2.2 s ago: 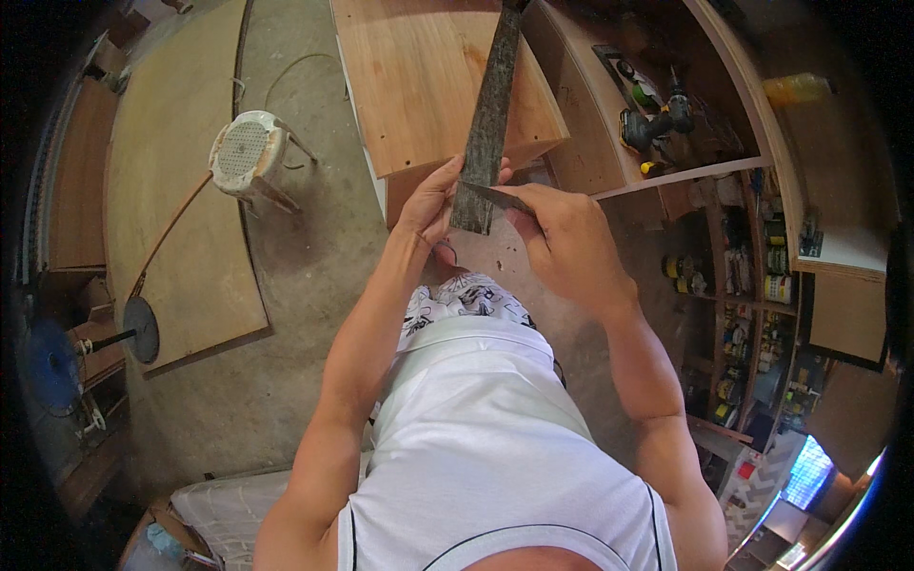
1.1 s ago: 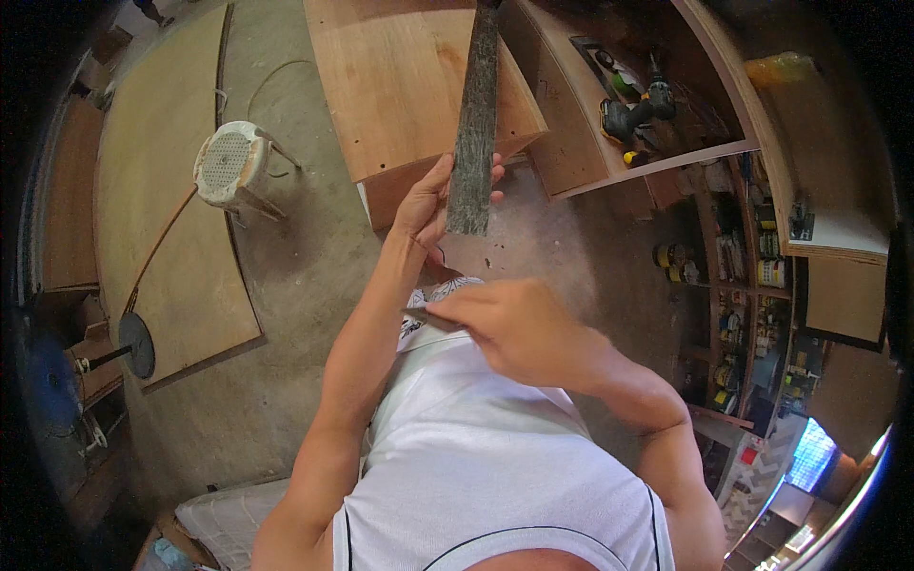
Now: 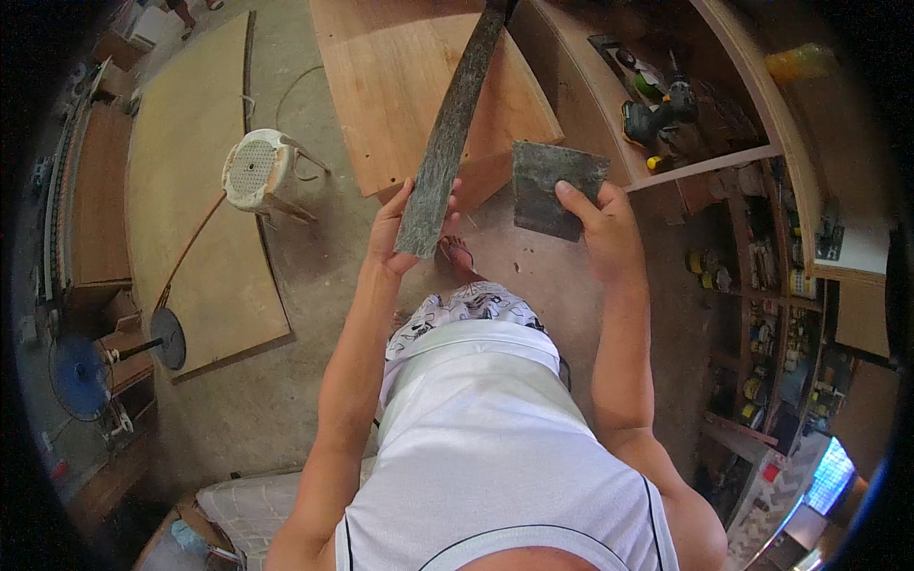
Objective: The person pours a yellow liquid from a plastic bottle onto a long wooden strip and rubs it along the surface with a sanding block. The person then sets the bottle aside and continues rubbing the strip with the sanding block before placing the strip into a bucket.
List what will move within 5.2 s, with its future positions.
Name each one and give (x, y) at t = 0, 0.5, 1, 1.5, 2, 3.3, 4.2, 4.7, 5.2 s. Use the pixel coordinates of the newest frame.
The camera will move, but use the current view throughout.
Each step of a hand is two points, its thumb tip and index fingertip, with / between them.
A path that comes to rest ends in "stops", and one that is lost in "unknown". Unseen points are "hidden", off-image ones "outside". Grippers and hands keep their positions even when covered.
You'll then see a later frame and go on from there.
long dark wooden strip: (457, 114) (441, 108) (389, 98) (379, 190) (346, 323) (347, 344) (229, 308) (245, 247) (371, 183)
dark square sanding block: (554, 190) (530, 183) (448, 122) (438, 63) outside (368, 86) (305, 156) (362, 151) (585, 258)
left hand: (403, 181)/(442, 172) (372, 190)/(408, 182) (266, 220)/(331, 208) (218, 462)/(232, 443) (277, 538)/(303, 528) (277, 555)/(288, 526) (166, 407)/(159, 386) (138, 295)/(139, 273) (243, 145)/(261, 131)
right hand: (560, 183)/(549, 188) (532, 180)/(526, 179) (456, 117)/(452, 76) (455, 79)/(436, 18) outside (380, 85)/(346, 27) (307, 157)/(300, 101) (358, 157)/(389, 105) (580, 261)/(610, 237)

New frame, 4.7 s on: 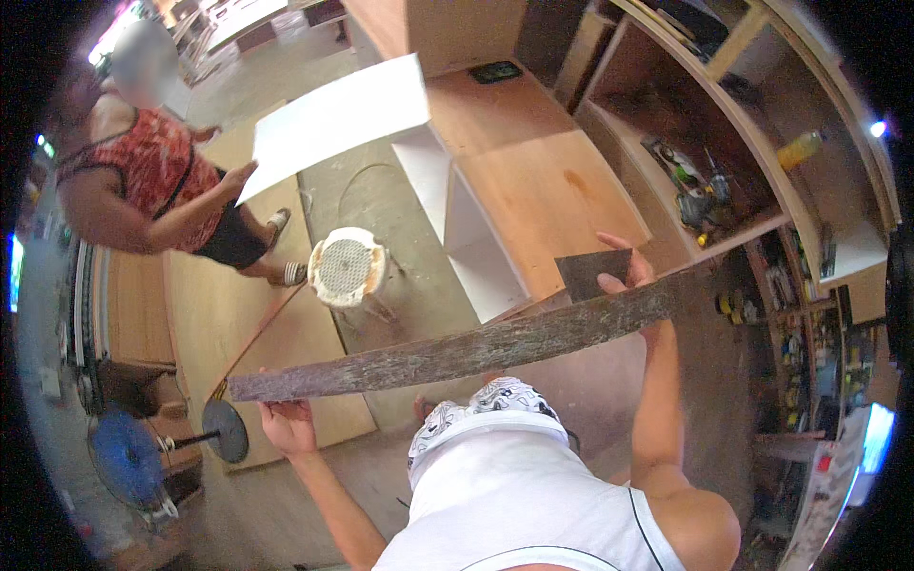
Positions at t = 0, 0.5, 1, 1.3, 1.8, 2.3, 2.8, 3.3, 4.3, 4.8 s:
long dark wooden strip: (471, 353) (539, 303) (569, 263) (558, 278) (550, 294) (604, 333) (705, 447) (717, 488) (752, 535) outside
dark square sanding block: (591, 274) (687, 326) (681, 329) (674, 337) (664, 329) (720, 417) (749, 511) (740, 542) (722, 562) (716, 569)
left hand: (257, 399)/(260, 373) (396, 249)/(417, 237) (437, 187)/(470, 193) (430, 192)/(452, 203) (413, 129)/(438, 131) (475, 141)/(504, 140) (688, 257)/(689, 270) (771, 333)/(761, 344) (812, 499)/(801, 507) (786, 566)/outside
right hand: (599, 280)/(600, 238) (689, 329)/(696, 308) (679, 331)/(686, 318) (667, 341)/(681, 327) (660, 335)/(672, 322) (712, 426)/(730, 408) (742, 513)/(753, 503) (738, 543)/(743, 541) (726, 558)/(726, 560) outside

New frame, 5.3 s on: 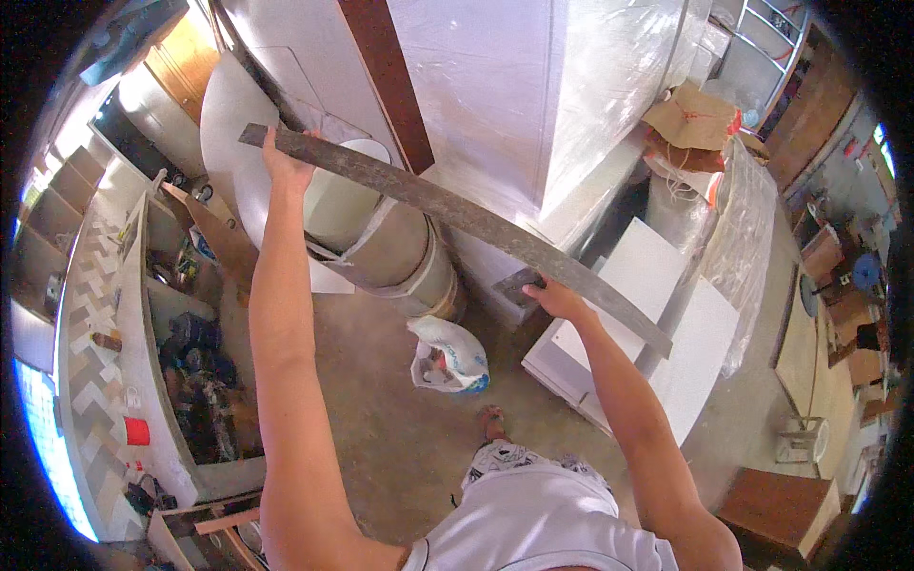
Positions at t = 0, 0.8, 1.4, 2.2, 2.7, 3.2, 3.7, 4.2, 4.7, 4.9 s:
long dark wooden strip: (464, 214) (432, 223) (486, 244) (486, 244) (486, 244) hidden hidden hidden hidden hidden
dark square sanding block: (518, 287) (465, 290) (481, 308) (671, 446) outside (743, 550) (761, 552) (803, 547) (803, 543) (809, 536)
left hand: (272, 129)/(298, 129) (258, 141)/(274, 147) (244, 165)/(245, 166) (648, 369)/(670, 383) (783, 457)/(779, 462) (818, 424)/(813, 421) (853, 467)/(847, 464) (861, 447)/(845, 469) (860, 430)/(851, 470) (858, 444)/(846, 471)
right hand: (526, 290)/(536, 272) (471, 293)/(480, 272) (483, 313)/(491, 304) (680, 450)/(676, 439) outside (746, 553)/(743, 552) (763, 555)/(760, 556) (803, 548)/(802, 552) (804, 543)/(801, 546) (812, 537)/(808, 540)

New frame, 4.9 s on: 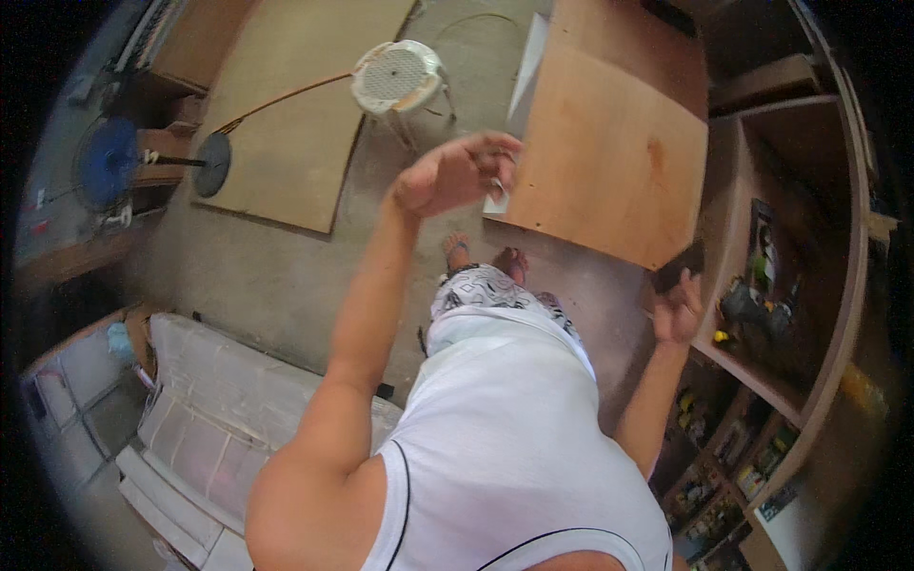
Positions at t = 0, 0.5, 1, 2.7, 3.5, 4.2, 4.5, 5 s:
dark square sanding block: (677, 268) (638, 274) (643, 294) (647, 276) (649, 279) (666, 288) (650, 297) (638, 284)
left hand: (402, 189)/(507, 149) (532, 181)/(486, 162) (525, 183)/(488, 163) (427, 179)/(462, 165) (485, 181)/(474, 162) (474, 190)/(463, 173) (477, 185)/(467, 170) (473, 182)/(469, 167)
right hand: (685, 273)/(687, 251) (646, 279)/(652, 254) (650, 300)/(655, 277) (655, 284)/(663, 257) (658, 284)/(665, 260) (670, 291)/(677, 284) (655, 298)/(665, 291) (641, 285)/(650, 280)

